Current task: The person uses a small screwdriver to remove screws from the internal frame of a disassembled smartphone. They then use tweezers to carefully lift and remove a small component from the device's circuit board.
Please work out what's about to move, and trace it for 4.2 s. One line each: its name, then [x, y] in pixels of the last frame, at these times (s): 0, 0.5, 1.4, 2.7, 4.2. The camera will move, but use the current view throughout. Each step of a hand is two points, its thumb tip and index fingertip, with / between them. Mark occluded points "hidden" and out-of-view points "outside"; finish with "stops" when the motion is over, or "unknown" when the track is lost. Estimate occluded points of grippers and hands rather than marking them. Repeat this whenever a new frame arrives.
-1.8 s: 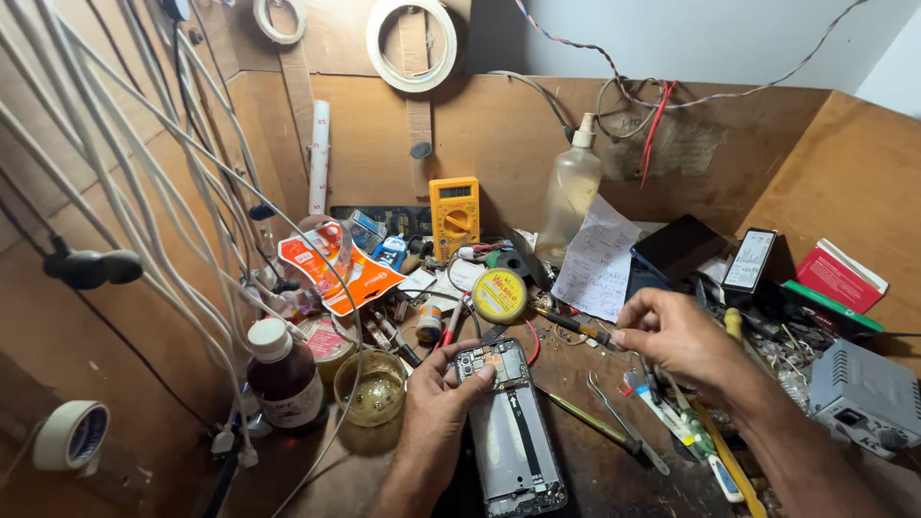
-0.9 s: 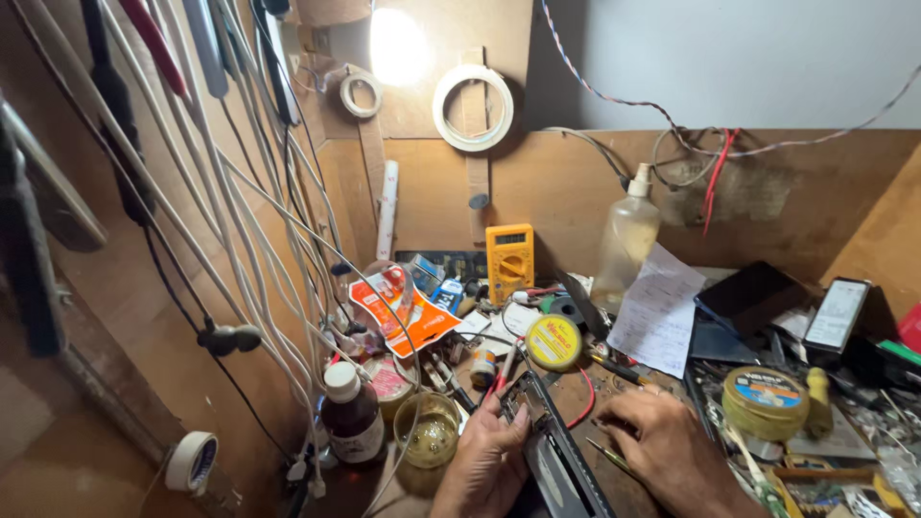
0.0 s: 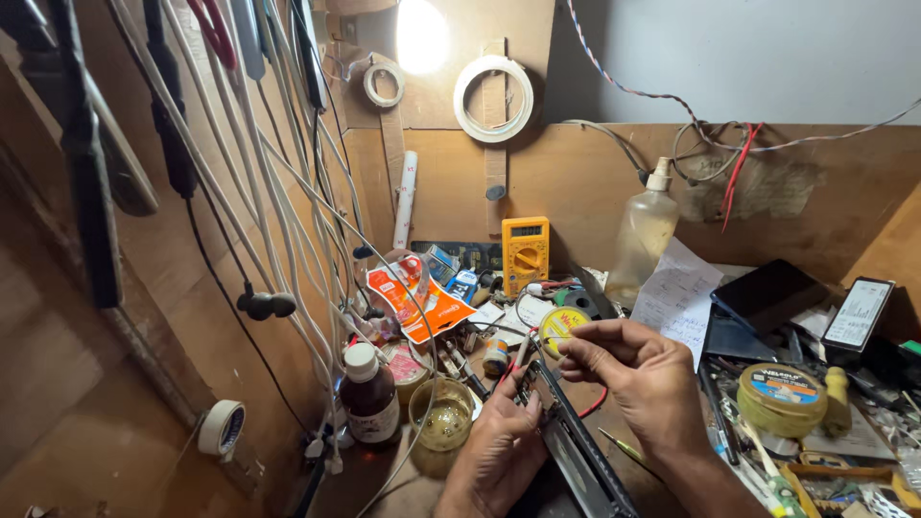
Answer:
disassembled smartphone frame: [577, 448] [576, 444] [578, 452] [592, 468] [588, 470]
left hand: [546, 409]/[538, 354] [538, 410]/[536, 354] [542, 400]/[539, 359] [557, 408]/[554, 392] [564, 412]/[563, 392]
right hand: [575, 346]/[572, 334] [577, 362]/[574, 342] [577, 368]/[570, 361] [604, 390]/[607, 389] [664, 395]/[665, 395]

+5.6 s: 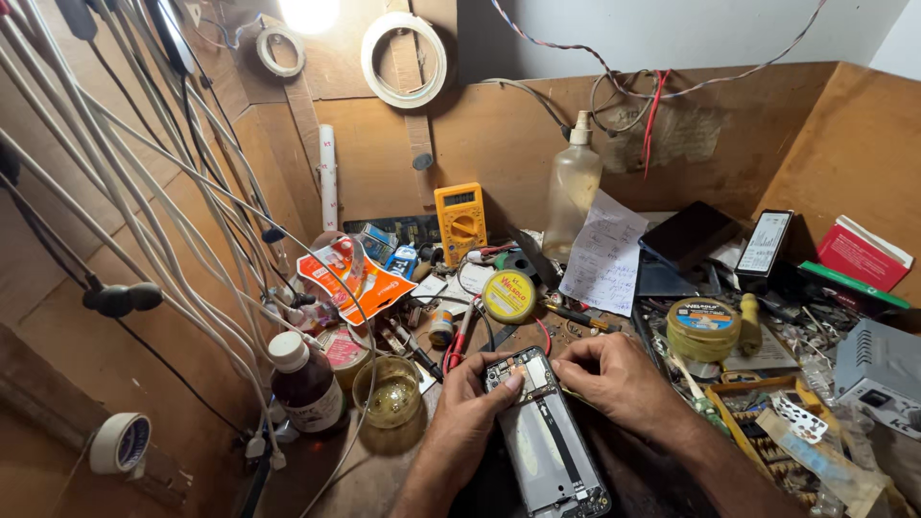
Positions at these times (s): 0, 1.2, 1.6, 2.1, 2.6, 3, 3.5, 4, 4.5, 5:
disassembled smartphone frame: [545, 437] [537, 417] [547, 419] [551, 426] [564, 418] [563, 414] [561, 422] [564, 424] stops
thin metal pin: hidden hidden hidden hidden hidden hidden hidden hidden [572, 324] [537, 325]
left hand: [518, 376]/[517, 358] [501, 366]/[502, 344] [503, 358]/[505, 331] [503, 369]/[505, 354] [498, 367]/[501, 345] [501, 367]/[499, 353] [503, 366]/[507, 342] [506, 367]/[508, 351] stops
right hand: [555, 366]/[557, 377] [587, 357]/[603, 350] [585, 380]/[602, 357] [579, 378]/[606, 364] [599, 394]/[603, 373] [598, 385]/[608, 373] [607, 405]/[604, 369] [604, 379]/[611, 374] [588, 337]/[577, 314] [546, 342]/[535, 318]

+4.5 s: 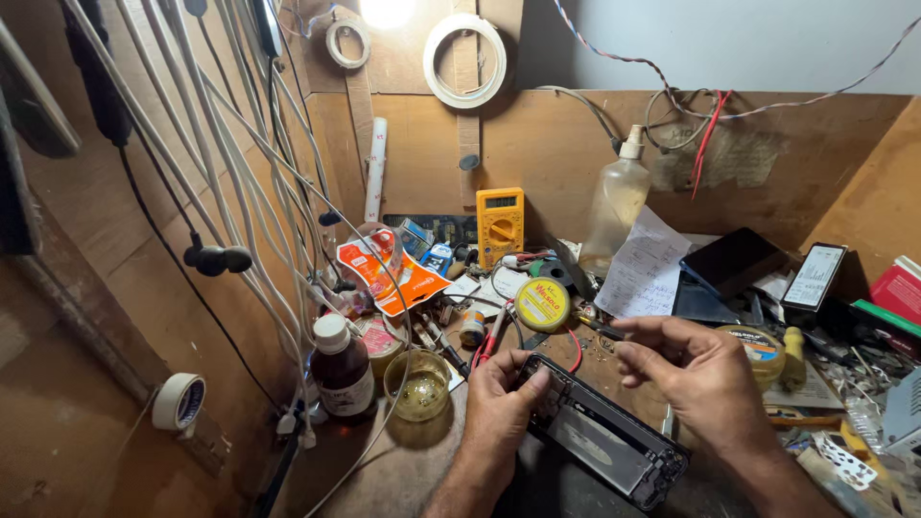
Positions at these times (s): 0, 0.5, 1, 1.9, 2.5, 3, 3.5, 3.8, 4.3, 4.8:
thin metal pin: [612, 337] [579, 334] [562, 340] [548, 348] [545, 352] [543, 356] [544, 351] [544, 350] [557, 346] [572, 342]
right hand: [627, 351]/[618, 327] [587, 351]/[577, 326] [583, 344]/[579, 342] [573, 350]/[569, 344] [569, 356]/[566, 345] [580, 361]/[562, 352] [559, 351]/[556, 346] [560, 346]/[560, 348] [574, 347]/[574, 341] [574, 355]/[574, 351]

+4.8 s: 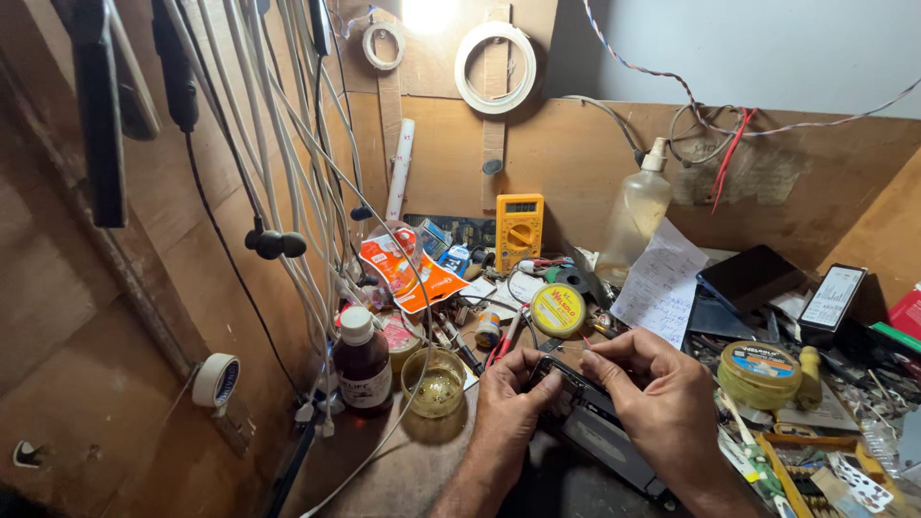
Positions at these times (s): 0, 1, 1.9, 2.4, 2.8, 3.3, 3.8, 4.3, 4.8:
disassembled smartphone frame: [599, 432] [587, 422] [605, 419] [599, 418] [598, 419] [595, 415] [584, 413] [596, 417] [599, 418]
right hand: [589, 359]/[589, 355] [582, 386]/[588, 368] [603, 369]/[602, 368] [601, 372]/[605, 370] [599, 374]/[602, 370] [594, 369]/[598, 367] [594, 378]/[598, 367] [600, 372]/[602, 368] [603, 374]/[603, 368]

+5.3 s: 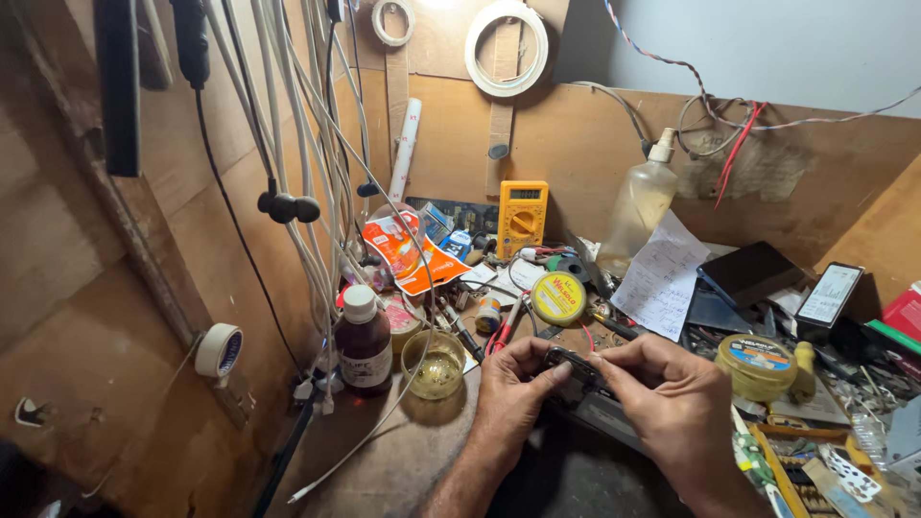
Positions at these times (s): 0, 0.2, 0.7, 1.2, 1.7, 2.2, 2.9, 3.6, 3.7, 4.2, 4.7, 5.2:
disassembled smartphone frame: [599, 407] [592, 404] [590, 399] [599, 397] [610, 411] [588, 436] [597, 439] [605, 447] [609, 453] [605, 452] [599, 449] [596, 451]
left hand: [569, 369]/[564, 358] [566, 368]/[563, 357] [565, 366]/[563, 355] [572, 364]/[568, 354] [557, 358]/[562, 346] [546, 368]/[552, 354] [548, 369]/[552, 357] [564, 379]/[567, 369] [566, 381]/[568, 371] [562, 376]/[566, 368] [561, 376]/[568, 370] [554, 379]/[558, 368]
right hand: [600, 364]/[596, 358] [603, 369]/[603, 357] [590, 381]/[597, 367] [620, 359]/[621, 350] [854, 363]/[847, 352] [653, 389]/[658, 374] [852, 483]/[875, 472] [833, 477]/[851, 462] [832, 474]/[853, 464] outside outside [839, 426]/[817, 384]

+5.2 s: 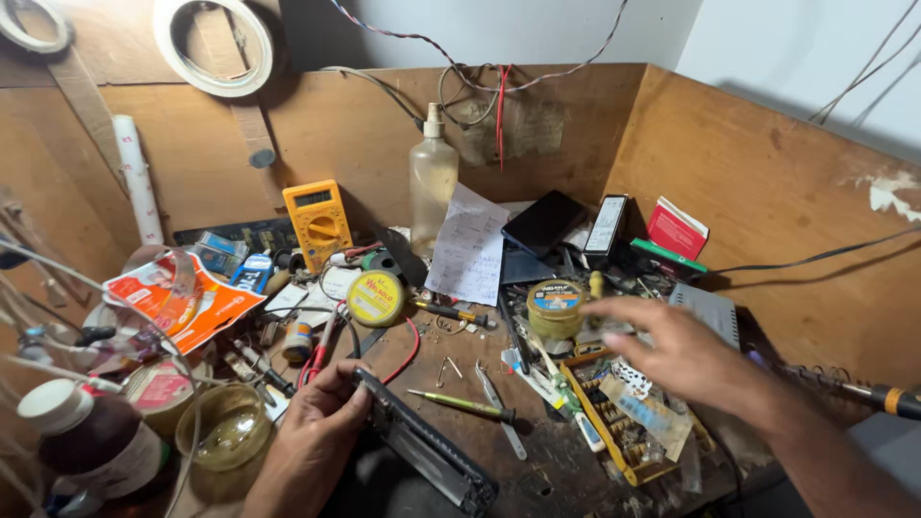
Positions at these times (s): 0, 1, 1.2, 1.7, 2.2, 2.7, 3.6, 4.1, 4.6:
tan card packet with white perforated piece: [643, 410] [661, 373] [663, 375] [669, 373] [648, 376] [637, 391] [639, 392] [640, 393] hidden
bunch of toothbrushes and small tube: [558, 390] [558, 390] [558, 390] [558, 390] [558, 390] [558, 390] [549, 392] [573, 305] [542, 349]
right hand: [597, 342]/[583, 310] [644, 352]/[651, 343] [651, 345]/[649, 337] [644, 338]/[645, 327] [621, 346]/[625, 332] [651, 392]/[672, 363] [545, 386]/[561, 377] [567, 288]/[574, 291] [530, 329]/[545, 326]

